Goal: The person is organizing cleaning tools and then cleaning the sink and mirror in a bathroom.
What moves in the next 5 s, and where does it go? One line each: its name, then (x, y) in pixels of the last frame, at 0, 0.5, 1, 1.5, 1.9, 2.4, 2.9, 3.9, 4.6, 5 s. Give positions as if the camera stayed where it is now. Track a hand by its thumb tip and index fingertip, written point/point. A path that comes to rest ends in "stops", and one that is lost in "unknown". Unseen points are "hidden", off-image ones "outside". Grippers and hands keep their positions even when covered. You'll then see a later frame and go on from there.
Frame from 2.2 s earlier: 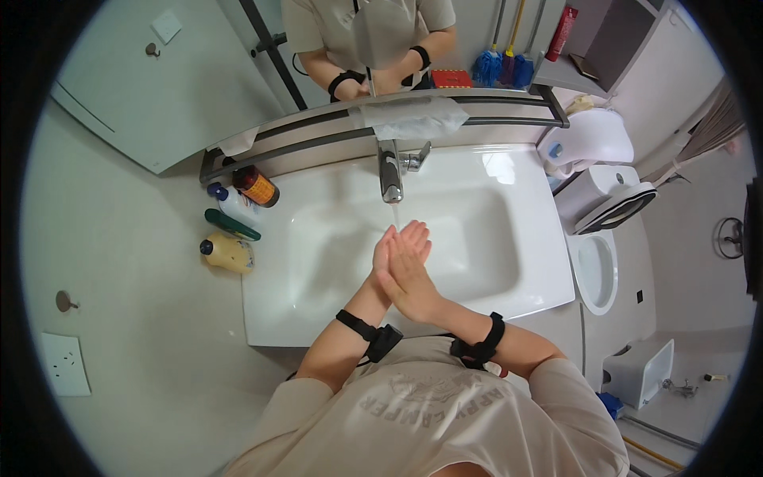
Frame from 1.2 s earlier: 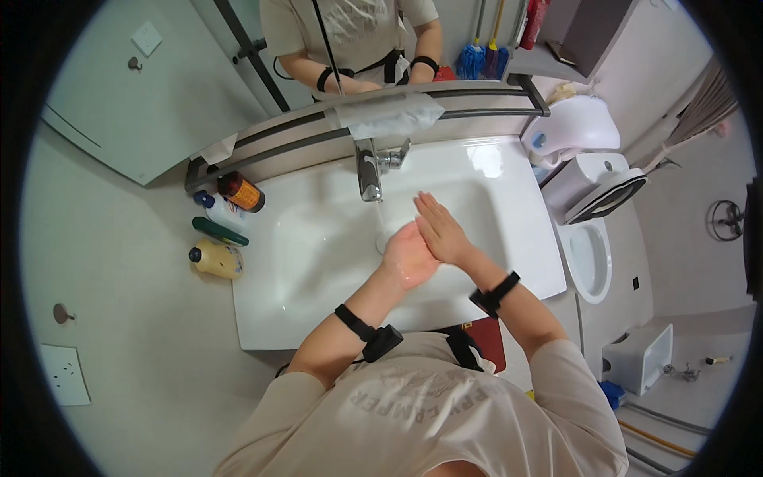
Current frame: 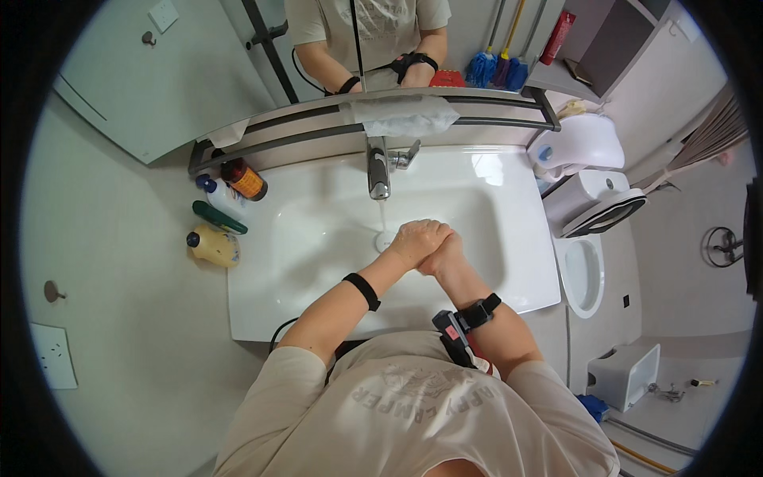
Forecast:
left hand: (445, 226)/(443, 222) (425, 200)/(437, 209) (424, 193)/(432, 197) (419, 204)/(438, 206) (407, 193)/(417, 189) (400, 204)/(393, 207) (381, 188)/(396, 185) (382, 193)/(397, 190) (365, 197)/(377, 200) (391, 189)/(400, 183)
right hand: (437, 222)/(426, 216) (429, 190)/(426, 206) (432, 205)/(425, 195) (424, 226)/(420, 214) (410, 203)/(403, 199) (383, 189)/(374, 191) (363, 194)/(369, 200) (379, 202)/(382, 193) (364, 209)/(374, 203) (395, 178)/(390, 184)

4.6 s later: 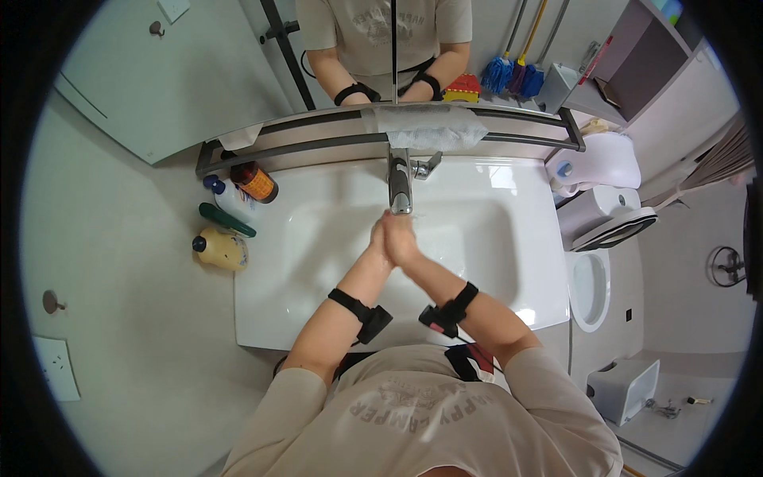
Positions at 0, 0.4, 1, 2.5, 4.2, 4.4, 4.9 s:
left hand: (380, 206)/(392, 210) (408, 201)/(417, 194) (423, 184)/(421, 193) (385, 193)/(408, 194) (401, 185)/(413, 183) (400, 182)/(415, 185) (418, 198)/(406, 211)
right hand: (378, 218)/(388, 212) (411, 188)/(406, 194) (412, 192)/(405, 196) (391, 189)/(386, 183) (419, 190)/(409, 196) (416, 189)/(404, 195) (404, 195)/(379, 200)

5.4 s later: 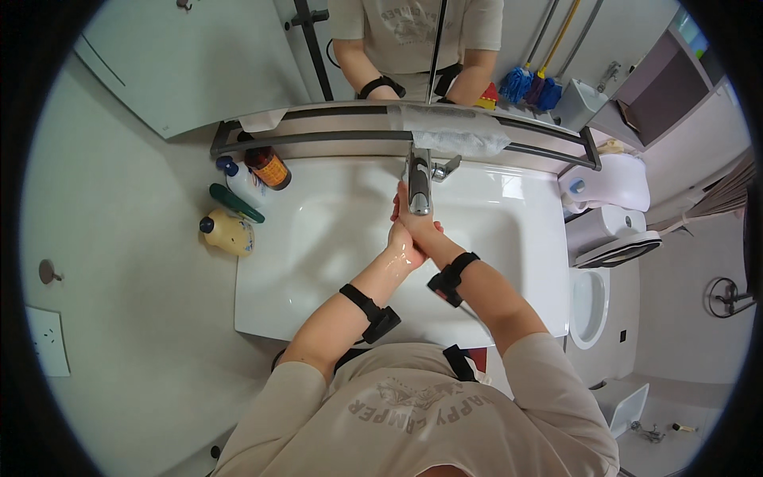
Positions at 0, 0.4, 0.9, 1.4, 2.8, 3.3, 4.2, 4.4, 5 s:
thin white cloth wipe: (453, 132) (453, 132) (453, 132) (453, 132) (468, 164) (461, 259) (462, 270) (464, 273) (489, 266)
left hand: (410, 195)/(418, 197) (416, 189)/(426, 194) (426, 197)/(434, 203) (412, 206)/(419, 209) (445, 223)/(451, 225) (452, 227)/(471, 237) (478, 204)/(514, 213) (476, 199)/(497, 204) (503, 222)/(502, 212)
right hand: (406, 186)/(403, 193) (405, 200)/(410, 199) (431, 223)/(424, 214) (452, 171)/(457, 161) (504, 208)/(495, 211) (498, 283)/(492, 286) (480, 242)/(466, 234) (473, 241)/(460, 232) (509, 227)/(486, 219)

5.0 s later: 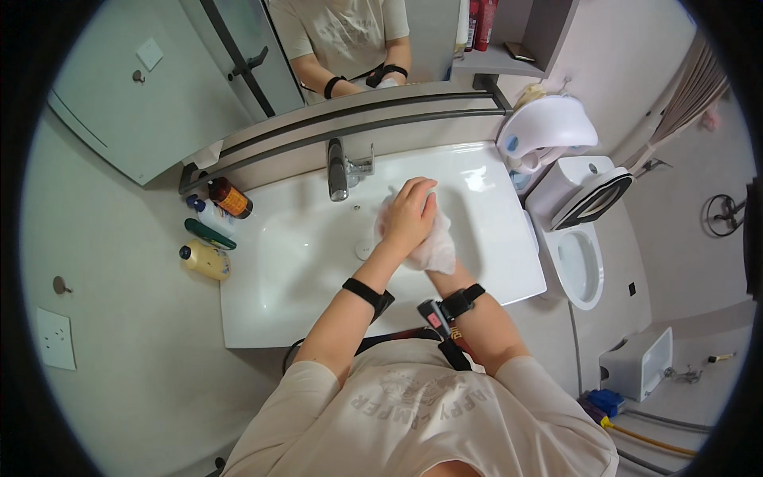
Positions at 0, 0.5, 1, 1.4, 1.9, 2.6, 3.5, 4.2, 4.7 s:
thin white cloth wipe: (429, 236) (423, 221) (434, 211) (409, 252) (419, 244) (385, 234) (367, 202) (414, 230) (379, 237)
left hand: (429, 191)/(427, 183) (438, 209)/(426, 197) (445, 212)/(426, 188) (409, 196)/(410, 190) (405, 221)/(408, 212) (377, 200)/(406, 190) (363, 179)/(388, 176) (426, 226)/(421, 228) (379, 202)/(396, 197)
right hand: (434, 193)/(409, 192) (423, 196)/(411, 200) (414, 200)/(404, 203) (367, 236)/(365, 221) (377, 236)/(384, 218) (376, 211)/(397, 176) (387, 196)/(377, 185) (435, 198)/(431, 188) (378, 214)/(376, 191)

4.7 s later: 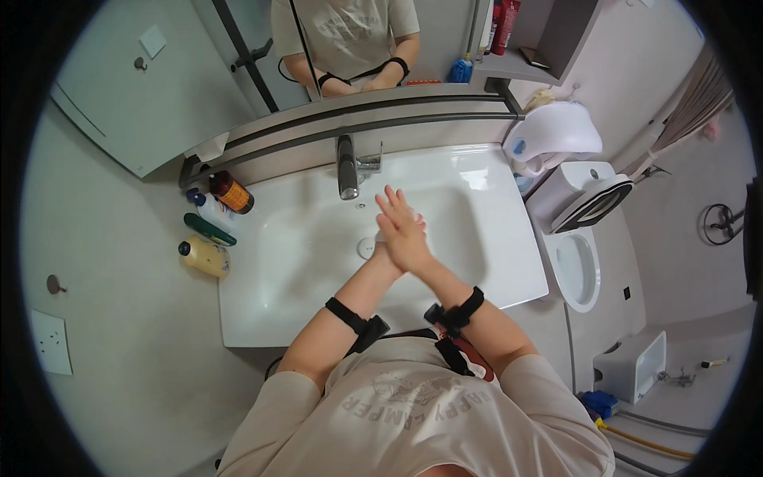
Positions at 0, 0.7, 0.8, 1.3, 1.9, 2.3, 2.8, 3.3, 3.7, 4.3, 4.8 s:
thin white cloth wipe: (384, 237) (404, 219) (395, 214) (386, 219) (376, 225) (367, 229) (403, 232) (395, 237) (425, 234) (369, 234) (353, 254)
left hand: (384, 202)/(401, 196) (374, 235)/(384, 243) (352, 245)/(360, 250) (319, 260)/(327, 262) (337, 249)/(343, 250) (364, 231)/(366, 229) (369, 237)/(373, 236) (383, 237)/(404, 240) (391, 224)/(419, 222) (349, 212)/(372, 211) (339, 255)/(333, 241)
right hand: (384, 214)/(382, 191) (408, 206)/(401, 200) (400, 201)/(391, 198) (349, 211)/(366, 223) (357, 206)/(371, 216) (374, 234)/(368, 216) (439, 218)/(433, 217) (381, 258)/(379, 245) (379, 237)/(351, 254) (372, 242)/(362, 232) (354, 245)/(341, 245)

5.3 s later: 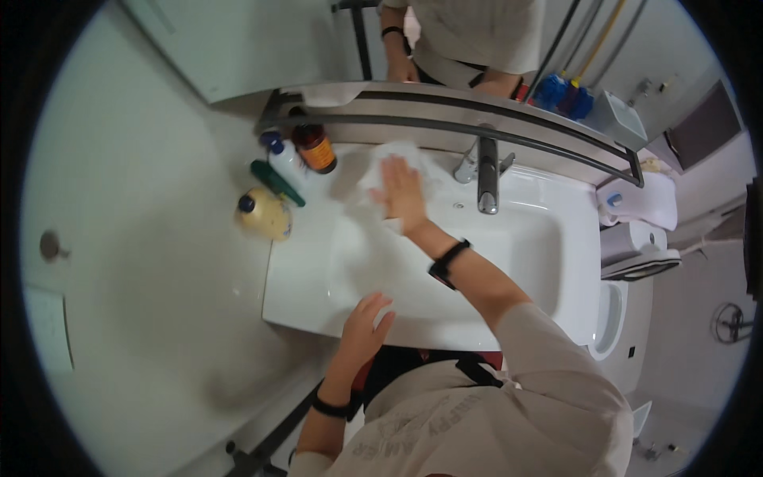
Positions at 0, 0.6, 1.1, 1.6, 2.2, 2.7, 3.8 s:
thin white cloth wipe: (397, 175) (483, 198) (555, 238) (498, 312) (338, 274) (359, 175) (542, 299)
left hand: (394, 311)/(391, 297) (415, 308)/(418, 300) (455, 309)/(457, 302) (418, 310)/(420, 303) (332, 304)/(334, 297) (331, 307)/(333, 300) (432, 301)/(434, 298)
right hand: (382, 189)/(393, 160) (487, 215)/(474, 193) (546, 255)/(558, 229) (488, 335)/(482, 312) (325, 258)/(359, 249) (336, 186)/(355, 161) (533, 300)/(536, 285)

